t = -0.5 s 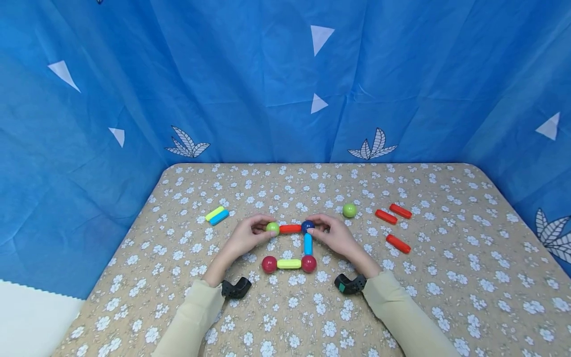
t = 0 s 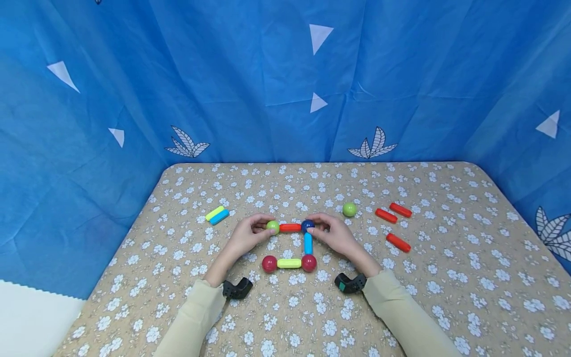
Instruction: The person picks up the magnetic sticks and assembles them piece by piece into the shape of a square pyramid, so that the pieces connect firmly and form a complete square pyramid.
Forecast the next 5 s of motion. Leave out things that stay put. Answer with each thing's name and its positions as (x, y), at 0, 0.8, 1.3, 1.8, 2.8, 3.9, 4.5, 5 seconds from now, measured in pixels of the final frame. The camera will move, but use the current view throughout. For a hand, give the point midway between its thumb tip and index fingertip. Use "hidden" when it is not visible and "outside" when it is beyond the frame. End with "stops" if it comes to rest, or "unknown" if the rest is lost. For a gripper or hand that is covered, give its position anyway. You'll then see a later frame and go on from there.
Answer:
blue magnetic stick: (219, 217) (219, 217) (219, 217) (219, 217) (220, 218) (249, 228) (269, 239) (273, 241)
left hand: (273, 227) (266, 227) (271, 265) (276, 262) (217, 220) (247, 230) (267, 238) (272, 240)

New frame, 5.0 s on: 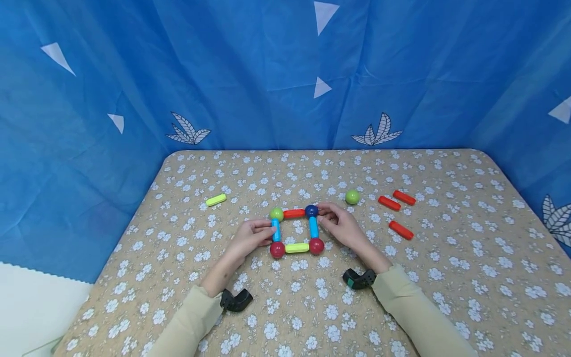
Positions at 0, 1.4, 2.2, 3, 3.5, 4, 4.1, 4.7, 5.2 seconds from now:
yellow magnetic stick: (216, 200) (216, 200) (216, 200) (216, 200) (216, 200) (213, 197) (213, 197) (214, 198) (231, 206)
left hand: (274, 229) (276, 223) (279, 233) (280, 238) (222, 200) (214, 191) (214, 193) (215, 196) (226, 200)

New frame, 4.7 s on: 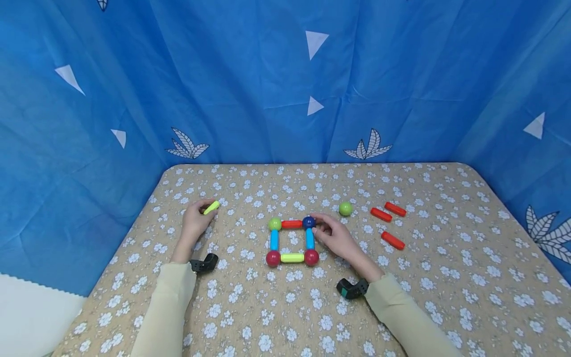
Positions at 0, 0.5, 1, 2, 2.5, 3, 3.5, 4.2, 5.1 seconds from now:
yellow magnetic stick: (211, 207) (227, 215) (248, 227) (267, 241) (271, 243) stops
left hand: (212, 206) (223, 210) (247, 220) (266, 239) (272, 245) (273, 251) (273, 251) (273, 251) (266, 217)
right hand: (312, 223) (312, 222) (312, 222) (312, 221) (311, 221) (311, 221) (313, 221) (312, 247) (307, 258)

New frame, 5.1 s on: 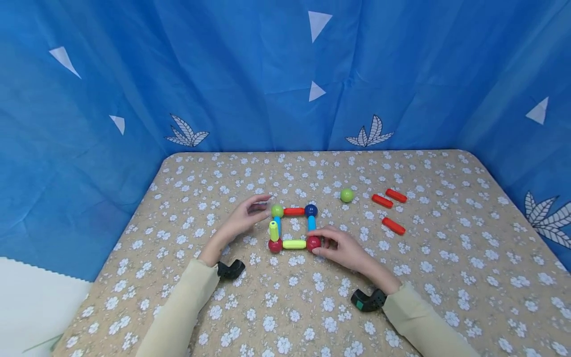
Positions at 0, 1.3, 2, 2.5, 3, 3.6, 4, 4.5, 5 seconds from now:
magnetic stick and ball frame: (312, 224) (294, 213) stops
green magnetic ball: (277, 211) (279, 247) stops
blue magnetic stick: (278, 224) (298, 246) stops
yellow magnetic stick: (274, 231) (312, 236) stops
left hand: (269, 205) (277, 248) (278, 245) (277, 243) (271, 215) stops
right hand: (309, 245) (313, 209) (318, 227) (315, 243) (315, 244) (350, 222) (396, 220) stops

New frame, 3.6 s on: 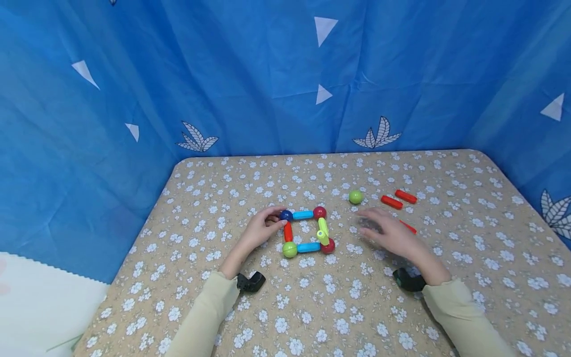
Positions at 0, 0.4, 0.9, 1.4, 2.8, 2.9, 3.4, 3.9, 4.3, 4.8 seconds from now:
red magnetic stick: (409, 227) (408, 223) (406, 222) (406, 221) (299, 246) (292, 245) (286, 233) (287, 233) stops
right hand: (359, 224) (406, 221) (405, 224) (405, 222) (295, 253) (287, 251) (281, 237) (282, 237) (282, 237) (286, 226)

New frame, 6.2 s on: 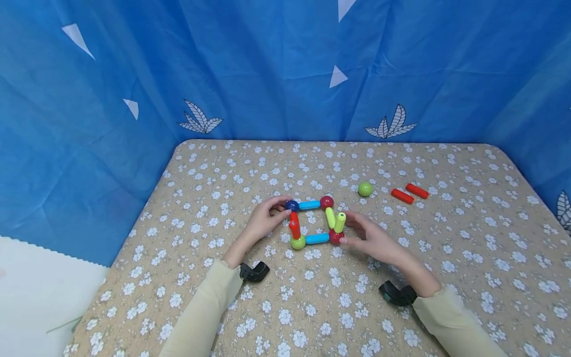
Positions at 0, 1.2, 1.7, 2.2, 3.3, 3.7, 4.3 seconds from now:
magnetic stick and ball frame: (309, 205) (298, 210) (294, 217) stops
green magnetic ball: (298, 243) (314, 248) (328, 243) (333, 238) stops
blue magnetic stick: (317, 239) (327, 234) (331, 223) (331, 217) stops
yellow magnetic stick: (340, 223) (340, 208) (331, 196) (326, 192) stops
red magnetic stick: (294, 230) (310, 237) (325, 234) (330, 230) stops
left hand: (290, 207) (287, 218) (290, 228) stops
right hand: (341, 226) (339, 221) (334, 205) (334, 202) (401, 182) (411, 185) (419, 187)

